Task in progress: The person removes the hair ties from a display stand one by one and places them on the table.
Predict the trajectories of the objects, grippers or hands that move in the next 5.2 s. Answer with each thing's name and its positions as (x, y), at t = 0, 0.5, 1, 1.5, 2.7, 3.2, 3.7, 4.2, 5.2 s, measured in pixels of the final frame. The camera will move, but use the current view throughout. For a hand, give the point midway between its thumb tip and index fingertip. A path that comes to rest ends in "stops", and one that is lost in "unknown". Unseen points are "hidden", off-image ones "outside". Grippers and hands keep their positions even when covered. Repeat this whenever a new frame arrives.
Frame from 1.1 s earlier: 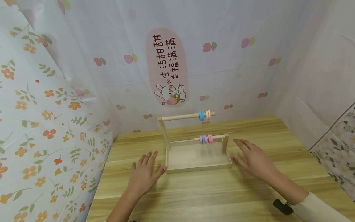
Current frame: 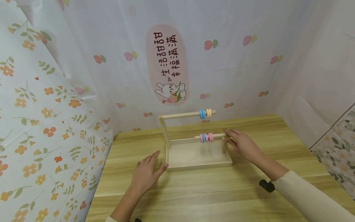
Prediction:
left hand: (165, 158) (166, 156) (172, 154) (178, 150) (190, 143) (193, 140) (197, 139) (202, 138) (203, 138)

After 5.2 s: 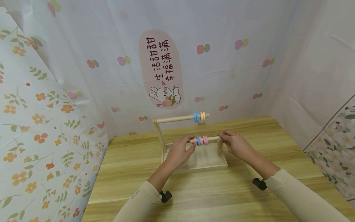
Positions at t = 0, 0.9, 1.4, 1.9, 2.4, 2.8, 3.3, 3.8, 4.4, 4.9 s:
pink hair tie: (195, 142) (187, 143) (184, 144) (182, 153) (185, 160) (188, 167) (189, 177) (191, 186) (188, 188) (184, 191)
left hand: (197, 141) (190, 142) (187, 148) (185, 155) (187, 164) (189, 172) (189, 181) (192, 189) (188, 191) (182, 192)

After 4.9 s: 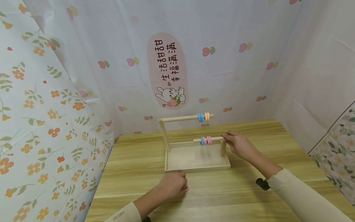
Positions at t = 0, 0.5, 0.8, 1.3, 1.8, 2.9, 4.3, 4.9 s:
left hand: (185, 191) (183, 192) (183, 192) (188, 190) (193, 177) (191, 157) (197, 145) (202, 142)

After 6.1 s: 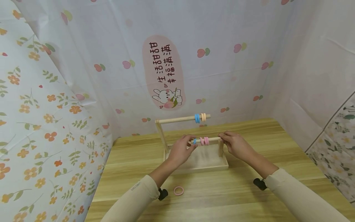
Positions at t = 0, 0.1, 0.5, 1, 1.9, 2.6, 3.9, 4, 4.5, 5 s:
blue hair tie: (195, 142) (194, 142) (193, 141) (190, 141) (187, 143) (184, 146) (187, 158) (187, 160) (190, 166) (193, 172)
left hand: (199, 141) (198, 141) (196, 141) (192, 143) (189, 147) (188, 150) (191, 163) (191, 164) (194, 169) (198, 177)

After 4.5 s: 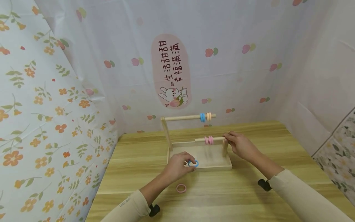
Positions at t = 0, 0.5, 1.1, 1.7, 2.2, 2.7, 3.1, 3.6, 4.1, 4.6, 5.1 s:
blue hair tie: (194, 164) (196, 171) (198, 180) (199, 185) (201, 187) stops
left hand: (198, 168) (201, 176) (202, 185) (203, 190) (204, 192) (205, 192) (206, 193) (205, 191) (205, 192) (206, 189) (203, 172)

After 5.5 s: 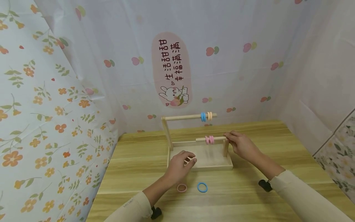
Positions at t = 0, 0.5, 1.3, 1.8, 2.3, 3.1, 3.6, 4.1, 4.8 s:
pink hair tie: (207, 140) (207, 140) (207, 140) (207, 140) (207, 140) (208, 140) (208, 141) (203, 141) (197, 141)
left hand: (198, 159) (195, 149) (200, 143) (203, 142) (206, 140) (210, 140) (211, 140) (207, 140) (200, 138)

